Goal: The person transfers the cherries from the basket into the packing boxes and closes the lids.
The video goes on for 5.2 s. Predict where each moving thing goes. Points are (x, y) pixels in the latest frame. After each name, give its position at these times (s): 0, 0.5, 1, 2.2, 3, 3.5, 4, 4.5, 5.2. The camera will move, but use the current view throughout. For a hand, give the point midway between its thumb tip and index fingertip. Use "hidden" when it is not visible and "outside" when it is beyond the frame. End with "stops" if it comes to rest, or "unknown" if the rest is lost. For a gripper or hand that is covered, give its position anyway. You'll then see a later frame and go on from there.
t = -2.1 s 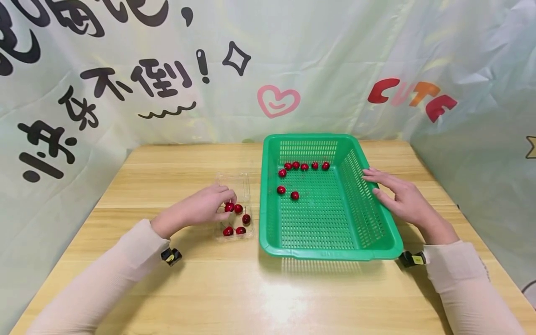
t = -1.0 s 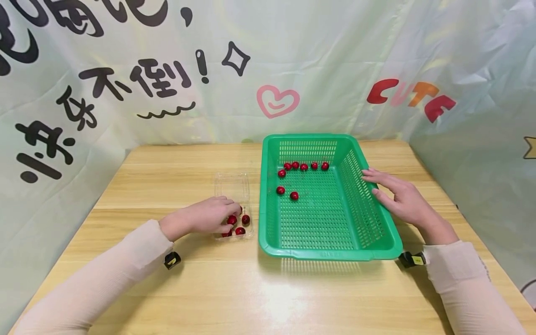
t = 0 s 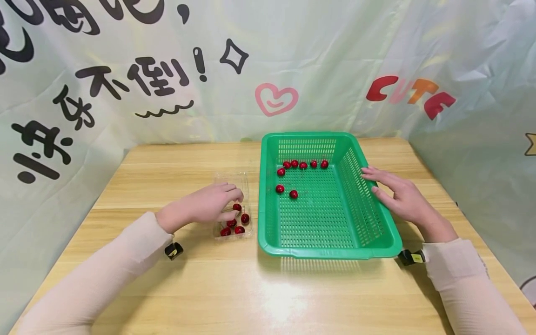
red cherry: (293, 195) (293, 195) (293, 195) (293, 195) (293, 195) (293, 195) hidden hidden (320, 170)
left hand: (243, 207) (260, 183) (286, 161) (330, 161) (320, 184) (305, 198) (303, 195) (317, 188) (325, 174)

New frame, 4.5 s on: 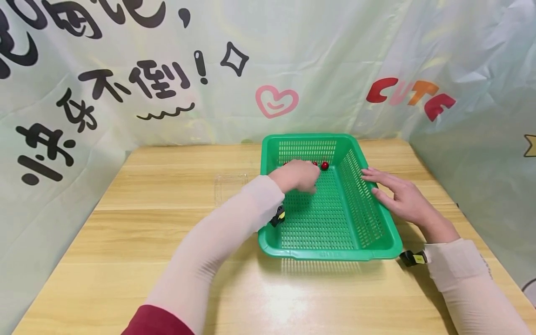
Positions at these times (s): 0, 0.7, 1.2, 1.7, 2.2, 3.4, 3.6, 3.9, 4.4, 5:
red cherry: hidden (320, 172) (295, 165) (268, 168) (244, 181) (229, 212) (229, 213) stops
left hand: (317, 189) (325, 176) (304, 168) (276, 171) (251, 185) (237, 215) (236, 217) (235, 218) (236, 215) (245, 194)

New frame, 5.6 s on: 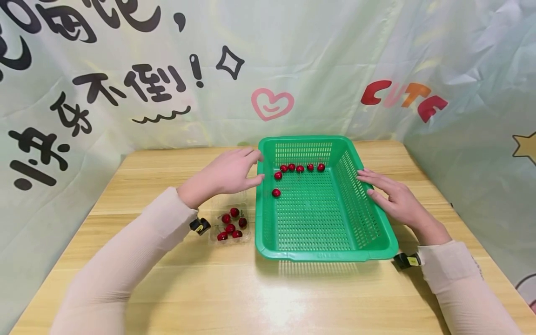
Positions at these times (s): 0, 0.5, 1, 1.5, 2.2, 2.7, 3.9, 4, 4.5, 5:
red cherry: (276, 194) (276, 194) (276, 194) (276, 194) hidden hidden hidden hidden hidden (298, 161)
left hand: (267, 169) (292, 154) (305, 158) (310, 167) (292, 193) (290, 189) (302, 185) (303, 184) (306, 171) (305, 162)

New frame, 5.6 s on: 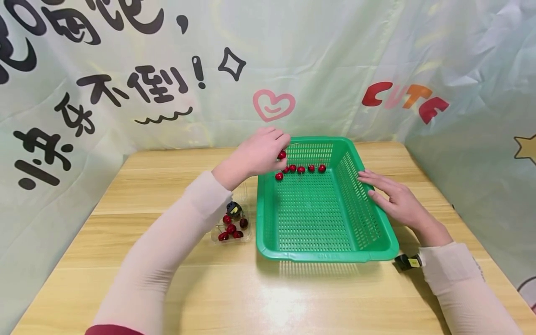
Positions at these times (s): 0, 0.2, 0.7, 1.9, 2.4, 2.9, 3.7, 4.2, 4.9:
red cherry: (281, 154) (271, 157) (251, 169) (223, 212) (222, 220) (221, 224) stops
left hand: (288, 154) (278, 157) (256, 169) (228, 217) (229, 227) (227, 231) (234, 210) (248, 188) (279, 154)

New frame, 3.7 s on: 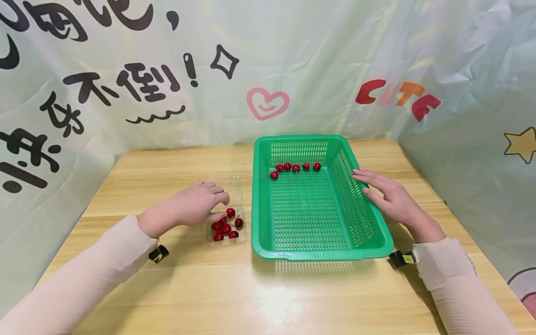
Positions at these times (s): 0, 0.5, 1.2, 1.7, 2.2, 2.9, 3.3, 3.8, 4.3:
left hand: (229, 210) (243, 188) (274, 154) (293, 137) (301, 134) (300, 151) (293, 168) (286, 176) (290, 177)

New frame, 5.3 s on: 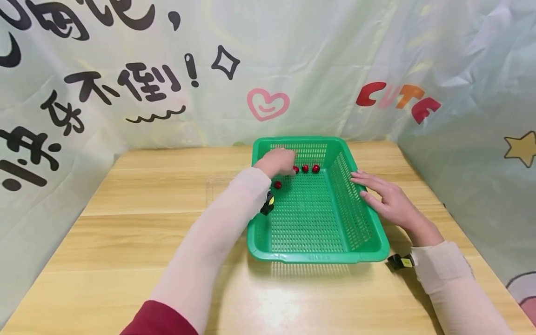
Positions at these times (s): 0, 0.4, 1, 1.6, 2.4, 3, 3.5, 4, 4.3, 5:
red cherry: hidden (297, 160) (300, 151) (294, 146) (253, 150) (230, 169) (219, 185) (216, 201) (216, 209) (214, 213)
left hand: (298, 168) (303, 162) (308, 153) (302, 145) (259, 153) (236, 171) (225, 188) (224, 205) (223, 211) (221, 212)

